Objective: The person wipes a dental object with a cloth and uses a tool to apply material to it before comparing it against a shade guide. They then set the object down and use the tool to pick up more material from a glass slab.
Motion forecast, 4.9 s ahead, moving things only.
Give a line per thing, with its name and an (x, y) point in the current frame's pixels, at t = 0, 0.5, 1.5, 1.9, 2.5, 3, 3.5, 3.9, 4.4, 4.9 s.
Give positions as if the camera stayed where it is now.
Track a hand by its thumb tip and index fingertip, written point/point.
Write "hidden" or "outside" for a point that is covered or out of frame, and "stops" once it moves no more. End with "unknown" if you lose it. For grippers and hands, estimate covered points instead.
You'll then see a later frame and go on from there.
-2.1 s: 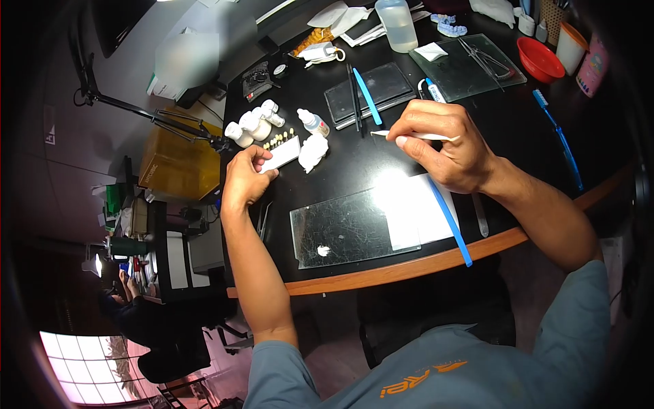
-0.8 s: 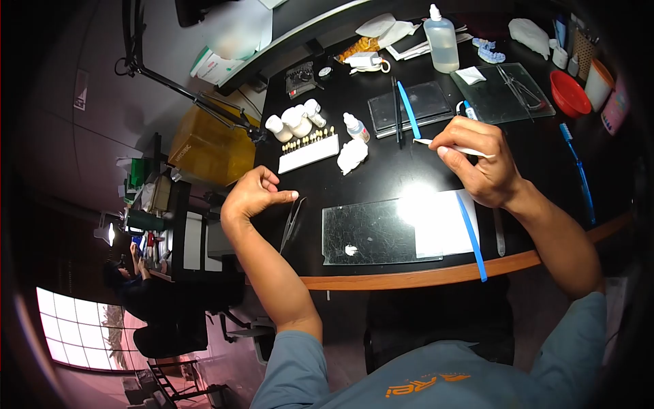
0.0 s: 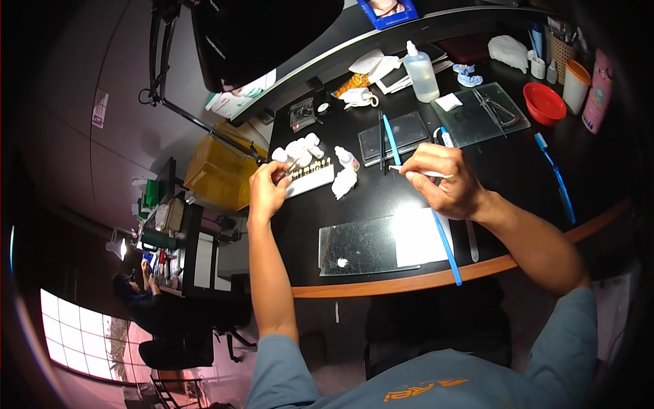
white plastic dental spatula: (422, 172) (419, 184) (415, 187) (411, 186) (416, 184) stops
crumpled white tissue: (344, 182) (344, 182) (346, 198) (313, 218) (273, 238) (372, 187) (374, 191) (365, 188) stops
metal tweezers: (289, 170) (307, 174) stops
left hand: (287, 180)/(284, 170) (301, 180)/(304, 169) (345, 205)/(347, 198) (309, 225)/(314, 216) (274, 245)/(275, 225) (377, 192)/(369, 164) (381, 192)/(371, 157) (371, 187)/(371, 165) stops
right hand: (409, 175)/(407, 174) (408, 186)/(407, 183) (405, 189)/(401, 187) (405, 189)/(398, 187) (407, 189)/(403, 185) (411, 184)/(410, 177) (409, 186)/(403, 184) (416, 185)/(413, 185) (408, 177)/(405, 181) (409, 180)/(409, 187)

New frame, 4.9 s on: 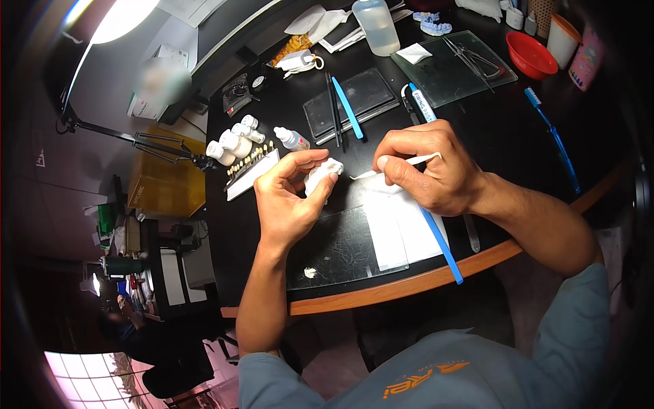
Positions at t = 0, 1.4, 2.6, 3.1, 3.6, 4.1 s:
white plastic dental spatula: (399, 164) (391, 144) (360, 168) (366, 168) (371, 171) (366, 186)
crumpled white tissue: (322, 175) (332, 192) (303, 169) (306, 170) (307, 176) (303, 186)
left hand: (334, 177)/(324, 152) (347, 192)/(346, 179) (304, 173)/(295, 169) (314, 173)/(304, 159) (321, 174)/(316, 163) (324, 177)/(325, 172)
right hand: (384, 163)/(383, 170) (379, 127)/(383, 142) (371, 179)/(370, 173) (375, 178)/(378, 177) (377, 178)/(381, 179) (378, 195)/(373, 187)

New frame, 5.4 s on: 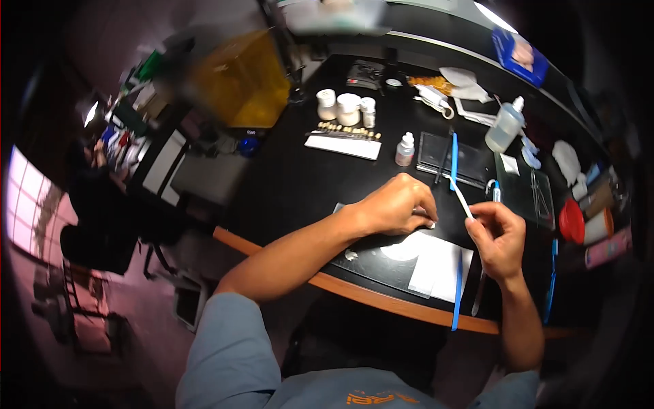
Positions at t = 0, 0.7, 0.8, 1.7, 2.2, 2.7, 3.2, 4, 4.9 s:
white plastic dental spatula: (466, 208) (474, 197) (474, 198) (466, 201) (426, 241) (438, 238) stops
crumpled white tissue: (428, 222) (329, 188) (328, 204) (215, 224) (319, 256) (225, 222) (224, 234) (278, 214) (235, 169)
left hand: (430, 225)/(435, 219) (319, 186)/(328, 180) (311, 199)/(324, 196) (207, 222)/(211, 216) (312, 270)/(323, 263) (214, 223)/(220, 217) (214, 233)/(227, 225) (270, 214)/(267, 211) (234, 168)/(235, 166)
right hand: (468, 222)/(470, 214) (477, 213)/(479, 205) (479, 213)/(480, 206) (469, 218)/(470, 203) (416, 269)/(424, 239) (424, 269)/(435, 233) stops

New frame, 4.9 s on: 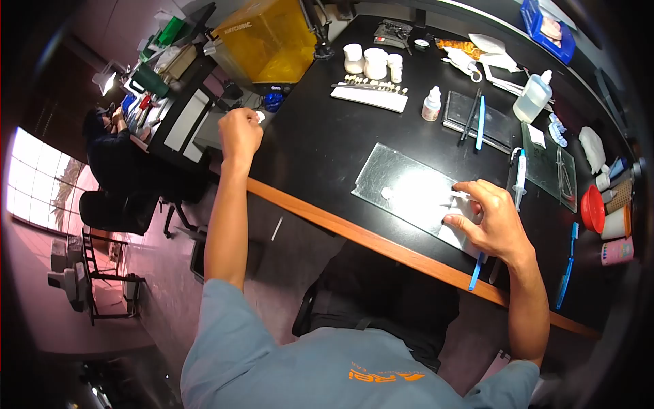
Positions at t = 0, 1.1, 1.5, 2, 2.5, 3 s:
crumpled white tissue: (259, 118) (302, 72) (327, 62) (252, 179) (353, 173) (266, 164)
left hand: (258, 116)/(259, 114) (295, 72)/(296, 68) (322, 63)/(326, 59) (240, 181)/(245, 178) (343, 176)/(345, 169) (259, 163)/(262, 154)

